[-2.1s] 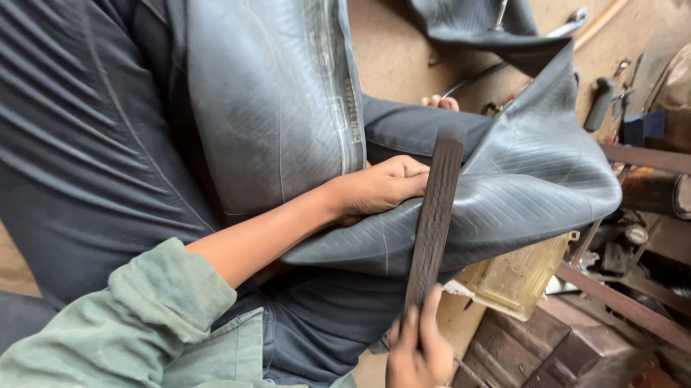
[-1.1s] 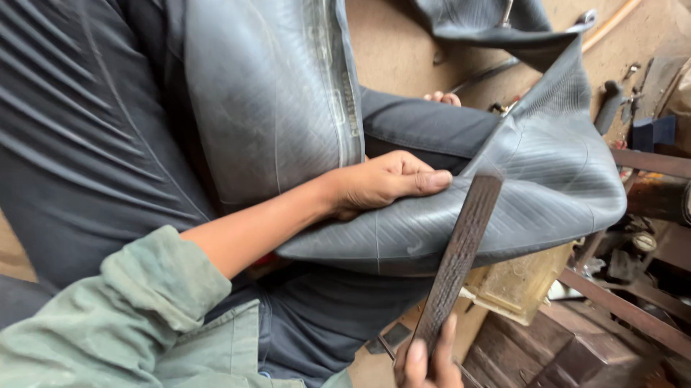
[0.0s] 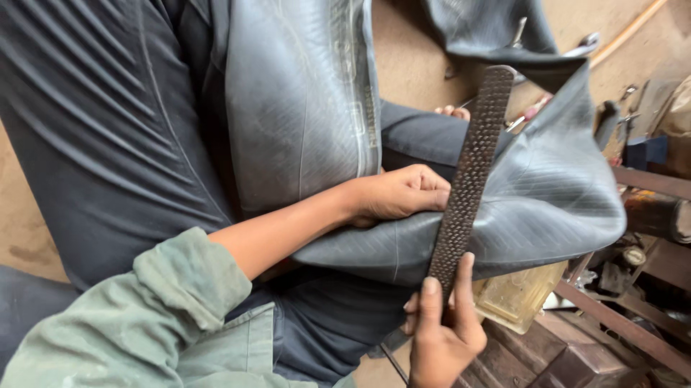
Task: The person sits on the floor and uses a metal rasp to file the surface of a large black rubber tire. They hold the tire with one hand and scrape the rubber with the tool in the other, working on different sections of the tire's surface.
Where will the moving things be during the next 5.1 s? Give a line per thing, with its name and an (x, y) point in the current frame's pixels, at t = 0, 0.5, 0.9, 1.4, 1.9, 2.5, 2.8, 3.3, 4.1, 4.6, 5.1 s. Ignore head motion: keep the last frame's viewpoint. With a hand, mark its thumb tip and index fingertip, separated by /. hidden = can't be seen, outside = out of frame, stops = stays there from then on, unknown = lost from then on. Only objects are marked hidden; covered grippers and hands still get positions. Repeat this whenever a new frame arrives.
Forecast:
metal rasp: (471, 183) (439, 254) (428, 309) (466, 234) (489, 184) (466, 208) (450, 318) (496, 251) (480, 303) (490, 227) (467, 188)
left hand: (460, 199)/(465, 222) (457, 198)/(459, 220) (461, 196)/(462, 218) (458, 200)/(466, 218) (457, 209)/(464, 228) (453, 208)/(461, 226) (458, 203)/(449, 225) (463, 196)/(449, 219) (460, 197)/(433, 214) (474, 198)/(443, 211) (469, 197)/(456, 222)
right hand: (426, 296)/(459, 270) (408, 322)/(440, 296) (418, 357)/(442, 333) (428, 314)/(465, 295) (435, 300)/(467, 278) (433, 296)/(463, 274) (433, 360)/(458, 337) (451, 317)/(471, 288) (457, 373)/(482, 343) (462, 324)/(487, 291) (444, 304)/(462, 271)

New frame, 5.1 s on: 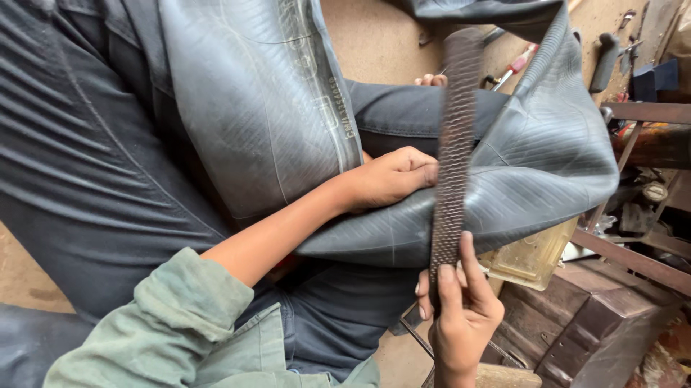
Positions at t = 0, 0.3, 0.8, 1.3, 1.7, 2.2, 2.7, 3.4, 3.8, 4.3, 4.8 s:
metal rasp: (453, 162) (460, 299) (465, 241) (496, 154) (475, 248) (511, 269) (568, 202) (516, 239) (565, 255) (532, 237) (573, 207)
large black rubber tire inner tube: (408, 224) (410, 219) (411, 221) (428, 222) (427, 219) (440, 213) (446, 216) (330, 221) (383, 243) (412, 239) (395, 242)
left hand: (450, 173)/(444, 199) (445, 171)/(432, 202) (444, 165)/(434, 197) (461, 165)/(447, 197) (464, 162)/(452, 194) (477, 164)/(452, 194) (474, 163)/(463, 192) (443, 228)/(441, 209) (432, 276)/(423, 265) (429, 224)/(413, 223) (422, 304)/(410, 301)
right hand: (445, 283)/(461, 247) (432, 347)/(445, 317) (457, 316)/(470, 287) (473, 274)/(494, 249) (462, 329)/(472, 309) (458, 334)/(462, 308) (534, 292)/(492, 282) (480, 325)/(500, 307) (501, 340)/(531, 316) (475, 327)/(504, 304) (492, 310)/(523, 288)

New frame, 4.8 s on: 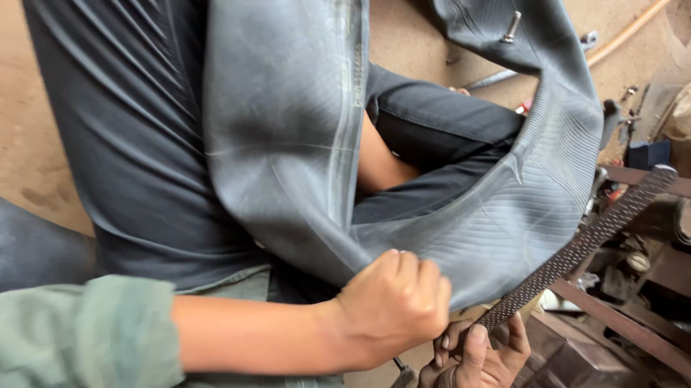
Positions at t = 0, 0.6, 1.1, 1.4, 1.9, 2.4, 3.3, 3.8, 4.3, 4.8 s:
metal rasp: (578, 248) (558, 272) (432, 274) (462, 193) (459, 250) (468, 168) (476, 174) (463, 230) (462, 282) (504, 262)
large black rubber tire inner tube: (410, 237) (444, 259) (402, 234) (416, 233) (402, 238) (410, 242) (407, 244) (411, 245) (405, 239) (411, 241)
left hand: (424, 302)/(413, 296) (434, 261)/(425, 247) (430, 195)/(440, 212) (441, 186)/(453, 210) (425, 209)/(434, 213) (420, 221)/(430, 220) (422, 227)/(439, 221) (423, 222)/(446, 209) (420, 218)/(439, 213) (416, 223)/(437, 218)
right hand: (481, 331)/(513, 318) (479, 353)/(512, 337) (405, 359)/(430, 347) (441, 293)/(465, 269) (432, 335)/(451, 311) (442, 258)/(466, 231) (462, 284)/(478, 256) (452, 317)/(471, 291) (449, 324)/(465, 301) (459, 308)/(479, 284)

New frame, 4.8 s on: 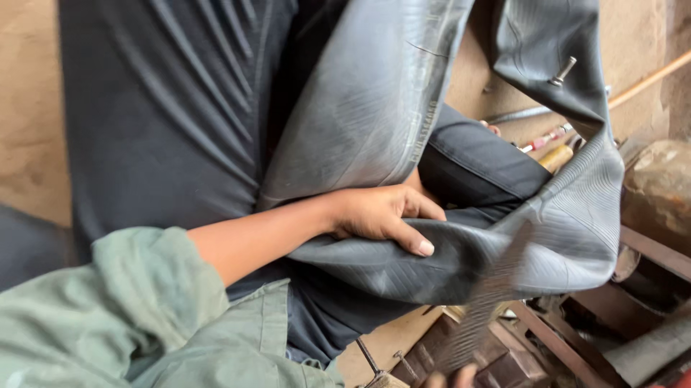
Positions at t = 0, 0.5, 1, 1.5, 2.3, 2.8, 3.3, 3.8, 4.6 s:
metal rasp: (488, 300) (486, 260) (490, 238) (452, 229) (431, 271) (446, 221) (406, 296) (417, 261) outside
large black rubber tire inner tube: (416, 272) (422, 273) (425, 277) (415, 276) (396, 271) (394, 277) (481, 290) (463, 263) (495, 251)
left hand: (427, 257)/(444, 253) (431, 257)/(444, 257) (439, 262)/(453, 261) (435, 259)/(449, 256) (419, 258)/(438, 253) (412, 266)/(445, 244) (476, 291)/(495, 275) (509, 238)/(519, 200) (478, 293)/(475, 283)
right hand: (436, 334)/(460, 315) (433, 323)/(455, 305) (447, 315)/(469, 299) (425, 317)/(446, 298) (409, 338)/(433, 307) (416, 314)/(445, 276) (371, 362)/(387, 338) (386, 337)/(410, 312) (628, 381)/(685, 362)

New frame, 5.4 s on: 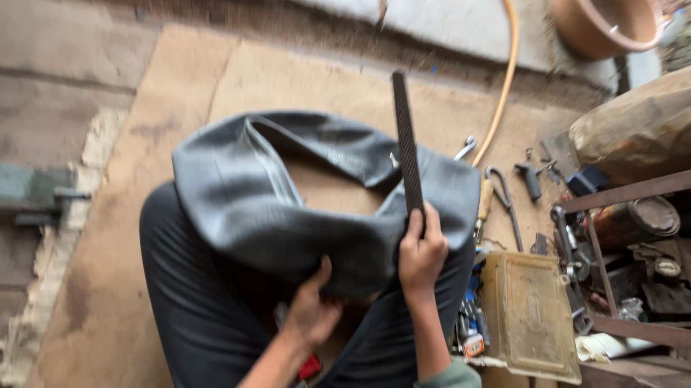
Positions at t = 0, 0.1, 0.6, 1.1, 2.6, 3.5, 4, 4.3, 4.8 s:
metal rasp: (408, 151) (402, 154) (363, 229) (347, 184) (272, 166) (396, 230) (376, 216) (383, 256) (374, 210)
large black rubber tire inner tube: (329, 242) (326, 234) (311, 221) (305, 212) (306, 217) (323, 217) (325, 220) (312, 216) (315, 218)
left hand: (325, 260)/(341, 249) (324, 254)/(337, 241) (323, 235)/(341, 226) (316, 235)/(339, 229) (325, 241)/(350, 235) (341, 245)/(359, 239) (345, 248)/(364, 247) (334, 246)/(353, 240) (336, 247)/(352, 235)
right hand: (416, 211)/(419, 202) (413, 208)/(417, 199) (383, 304)/(398, 270) (369, 246)/(372, 212) (334, 200)/(321, 170) (400, 324)/(419, 279) (364, 289)/(386, 256) (370, 343)/(390, 306) (364, 285)/(383, 250)

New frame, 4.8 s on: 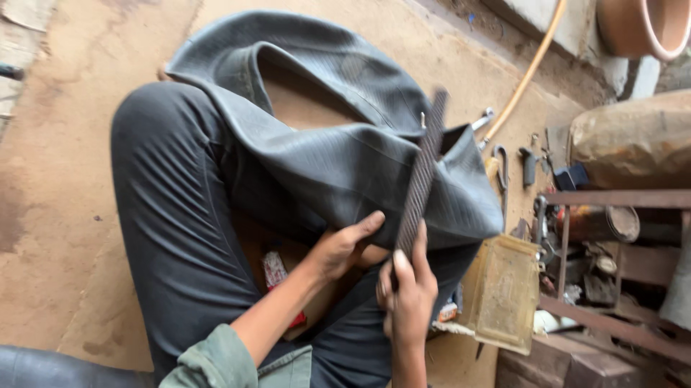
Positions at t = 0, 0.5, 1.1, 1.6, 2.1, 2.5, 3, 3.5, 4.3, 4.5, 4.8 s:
metal rasp: (421, 181) (397, 208) (401, 263) (408, 192) (405, 210) (430, 217) (405, 190) (433, 257) (433, 233) (410, 182) (473, 263)
large black rubber tire inner tube: (356, 178) (353, 176) (352, 169) (355, 172) (356, 175) (353, 174) (352, 169) (352, 169) (352, 165) (350, 173) (363, 175)
left hand: (380, 215)/(392, 203) (372, 205)/(386, 202) (377, 204)/(387, 195) (378, 204)/(394, 194) (382, 211)/(395, 198) (380, 210)/(392, 197) (378, 206)/(396, 195) (373, 202)/(394, 196) (376, 198)/(397, 195) (379, 204)/(404, 205) (384, 204)/(404, 200)
right hand: (400, 259)/(419, 224) (386, 282)/(405, 250) (405, 333)/(416, 308) (418, 270)/(433, 238) (416, 288)/(431, 254) (429, 290)/(448, 257) (417, 263)/(433, 226) (447, 323)/(455, 295) (452, 301)/(460, 268) (428, 258)/(440, 221) (485, 321)/(491, 289)

